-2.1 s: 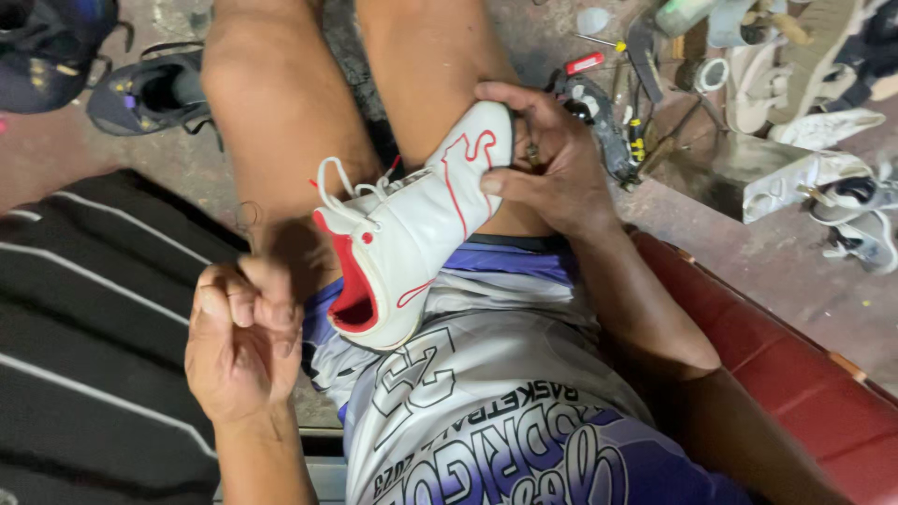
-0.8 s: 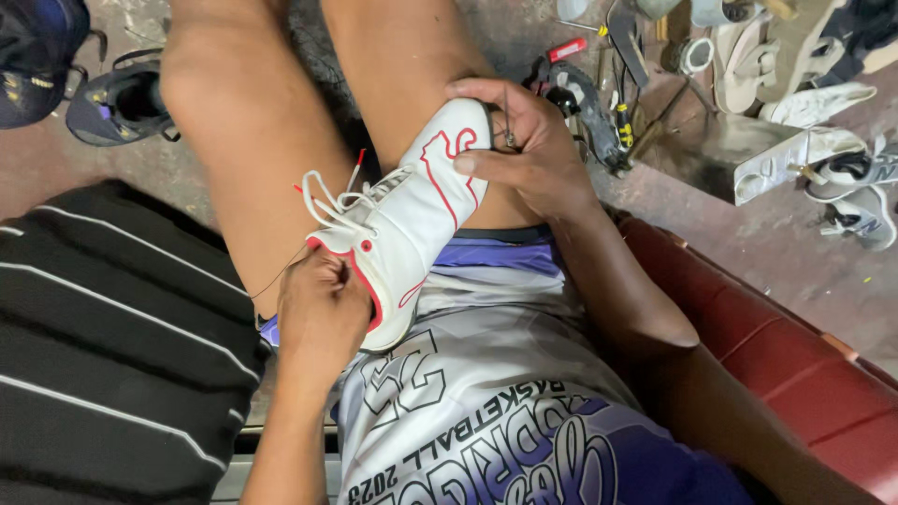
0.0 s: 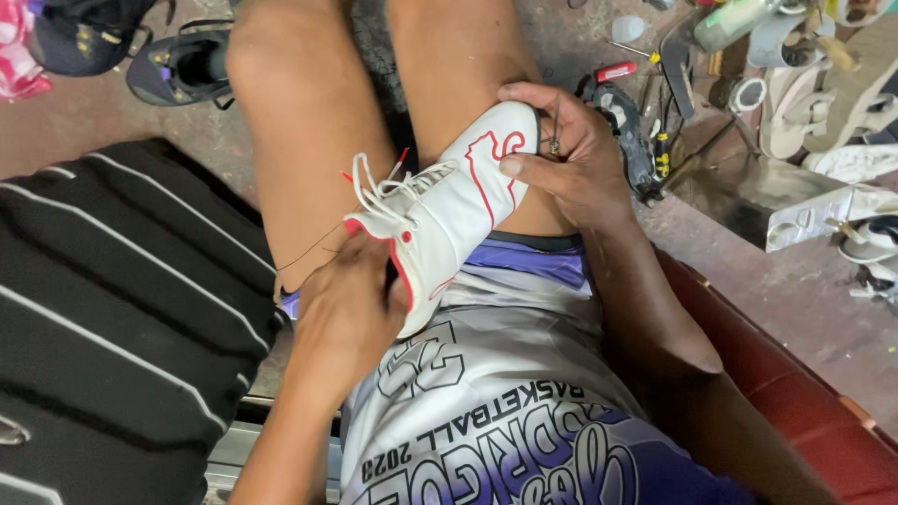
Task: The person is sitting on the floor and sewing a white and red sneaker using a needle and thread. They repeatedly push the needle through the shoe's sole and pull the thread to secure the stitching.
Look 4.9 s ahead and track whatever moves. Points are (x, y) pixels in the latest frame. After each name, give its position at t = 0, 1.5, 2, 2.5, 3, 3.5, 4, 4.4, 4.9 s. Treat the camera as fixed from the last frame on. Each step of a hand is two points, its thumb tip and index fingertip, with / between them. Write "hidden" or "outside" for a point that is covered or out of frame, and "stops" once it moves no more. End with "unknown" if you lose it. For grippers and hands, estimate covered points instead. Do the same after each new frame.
white and red sneaker: (443, 213) (477, 203) (476, 205) (452, 209) (408, 217) (435, 218) (451, 214) (438, 223) (429, 218)
wooden-handled sewing awl: (554, 143) (582, 127) (591, 123) (593, 140) (596, 157) (560, 141) (568, 137) (554, 145) (595, 155)
black thread: (302, 254) (305, 252) (311, 241) (305, 245) (291, 245) (313, 239) (330, 223) (316, 236) (317, 225)
left hand: (397, 271)/(388, 249) (425, 226)/(409, 237) (366, 258)/(354, 261) (382, 252)/(389, 236) (370, 236)/(379, 227) (380, 260)/(365, 281) (400, 260)/(402, 242) (408, 265)/(407, 265) (409, 245)/(417, 224)
right hand: (505, 163)/(510, 93) (539, 150)/(543, 85) (541, 149)/(548, 83) (524, 161)/(532, 81) (526, 202)/(560, 82) (496, 179)/(508, 95) (507, 172)/(515, 95) (496, 159)/(506, 111) (551, 159)/(555, 138)

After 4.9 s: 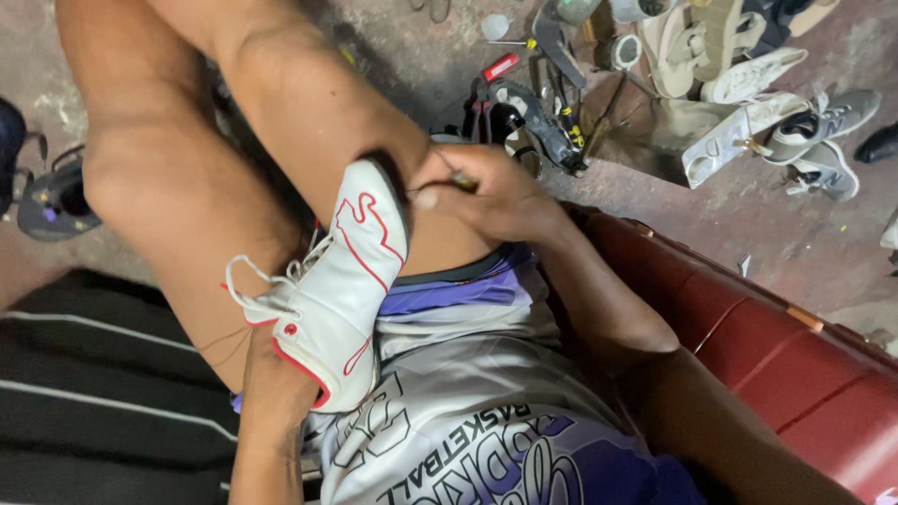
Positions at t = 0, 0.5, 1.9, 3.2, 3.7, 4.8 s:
white and red sneaker: (337, 285) (339, 280) (265, 429) (366, 377) (393, 321) (386, 306)
wooden-handled sewing awl: (456, 178) (421, 144) (425, 267) (507, 333) (530, 246) (495, 247)
black thread: (217, 341) (218, 339) (351, 168) (390, 175) stops
left hand: (322, 320)/(329, 293) (319, 311)/(330, 291) (238, 483)/(235, 303) (402, 341)/(403, 252) (472, 254)/(454, 195) (352, 264)/(322, 202)
right hand: (416, 197)/(413, 176) (403, 91)/(419, 133) (442, 247)/(413, 225) (470, 309)/(434, 304) (511, 243)/(490, 235) (501, 248)/(485, 242)

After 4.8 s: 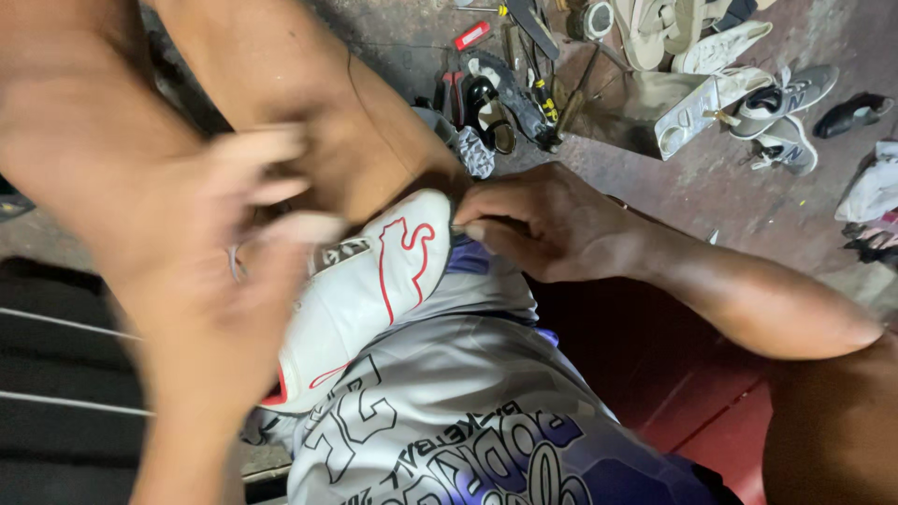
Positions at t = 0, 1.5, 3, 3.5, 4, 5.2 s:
white and red sneaker: (358, 295) (341, 315) (393, 225) (343, 246) (354, 253) (342, 258)
wooden-handled sewing awl: (477, 229) hidden (542, 167) (494, 173) (527, 168) (497, 183)
black thread: (365, 112) (199, 321) (207, 260) (192, 262) (210, 243) (204, 248)
left hand: (318, 247)/(282, 176) (226, 421)/(204, 405) (352, 287)/(366, 266) (342, 288)/(343, 262) (345, 274)/(347, 252) (346, 263)/(348, 247)
right hand: (481, 231)/(465, 225) (351, 258)/(348, 250) (321, 323)/(330, 296) (495, 179)/(474, 178) (513, 180)/(495, 177) (487, 189)/(478, 185)

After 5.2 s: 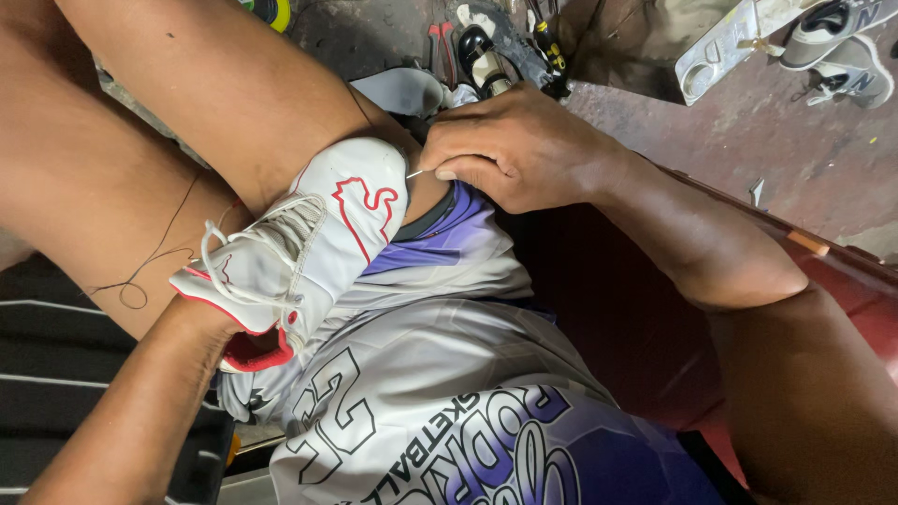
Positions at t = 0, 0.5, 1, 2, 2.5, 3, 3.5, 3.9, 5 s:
white and red sneaker: (309, 250) (297, 262) (303, 264) (311, 248) (290, 263) (285, 262) (304, 268) (239, 269) (254, 269)
wooden-handled sewing awl: (446, 166) (415, 170) (424, 177) (461, 125) (449, 134) (436, 145) (422, 158) (438, 155) hidden
black thread: (152, 257) (155, 271) (164, 279) (156, 269) (152, 263) (163, 263) (133, 299) (141, 295) (160, 254)
left hand: (313, 254)/(315, 237) (290, 305)/(293, 291) (285, 313)/(288, 302) (245, 345)/(257, 332) (431, 214)/(414, 167) (416, 186)/(415, 169) (363, 167)/(360, 175) (370, 153)/(370, 132) (426, 203)/(387, 30)
right hand: (439, 171)/(429, 167) (410, 178)/(407, 165) (396, 191)/(441, 158) (449, 135)/(491, 133) (443, 163)/(484, 160) (437, 169)/(471, 161) (356, 217)/(365, 120) (380, 200)/(400, 173) outside

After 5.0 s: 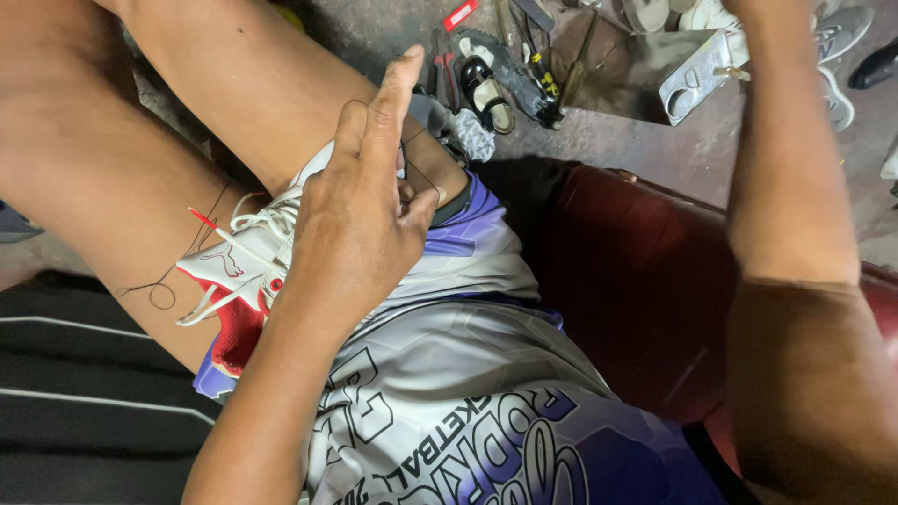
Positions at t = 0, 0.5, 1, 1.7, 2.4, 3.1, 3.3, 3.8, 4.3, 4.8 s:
white and red sneaker: (281, 252) (267, 245) (288, 259) (242, 291) (255, 277) (216, 302) (224, 304) (225, 281) (279, 258) (289, 264)
wooden-handled sewing awl: hidden (448, 133) (455, 126) (413, 125) (424, 120) (376, 130) (381, 129) (379, 131) (432, 161) (379, 148)
black thread: (189, 252) (169, 274) (140, 288) (105, 305) outside (117, 385) (102, 372) (130, 331) (186, 263) (150, 329)
left hand: (432, 200)/(402, 47) (421, 175)/(354, 12) (186, 267)/(129, 189) (105, 339)/(110, 322) (46, 412)/(111, 400) (174, 429)/(152, 463) (158, 427)/(127, 440) (277, 296)/(276, 311) (256, 296)/(266, 287) (268, 331)/(254, 305)
right hand: outside/(642, 2) (468, 141)/(449, 112) (452, 144)/(420, 92) (394, 166)/(370, 98) (405, 158)/(379, 90) (345, 174)/(322, 112) (351, 171)/(323, 111) (348, 175)/(319, 108) (390, 212)/(364, 83) (330, 214)/(308, 130)

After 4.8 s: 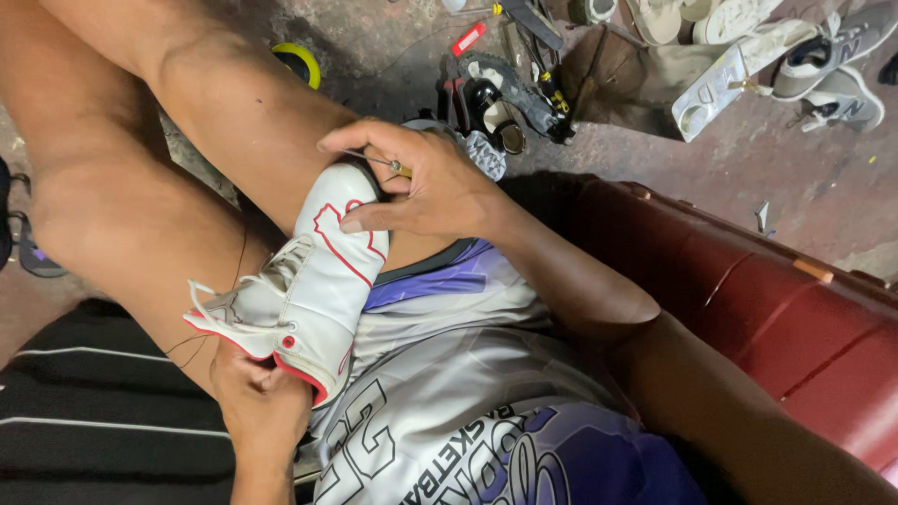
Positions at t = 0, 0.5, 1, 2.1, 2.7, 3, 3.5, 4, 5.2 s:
white and red sneaker: (316, 281) (315, 289) (272, 386) outside outside outside (389, 350) (390, 299) (351, 339)
wooden-handled sewing awl: (397, 167) (384, 175) hidden (228, 504) (321, 430) (363, 389) (495, 234) (500, 213) (502, 221)
left hand: (295, 343)/(282, 318) (305, 331)/(315, 327) (188, 400)/(45, 397) outside/(141, 410) outside/(260, 358) (322, 432)/(289, 323) (441, 262)/(421, 203) (453, 244)/(429, 198) (225, 332)/(191, 280)
right hand: (352, 231)/(331, 153) (342, 216)/(335, 182) (368, 244)/(331, 210) (264, 480)/outside (361, 406)/(288, 440) (391, 365)/(331, 385) (483, 242)/(455, 233) (475, 224)/(457, 222) (491, 235)/(480, 229)

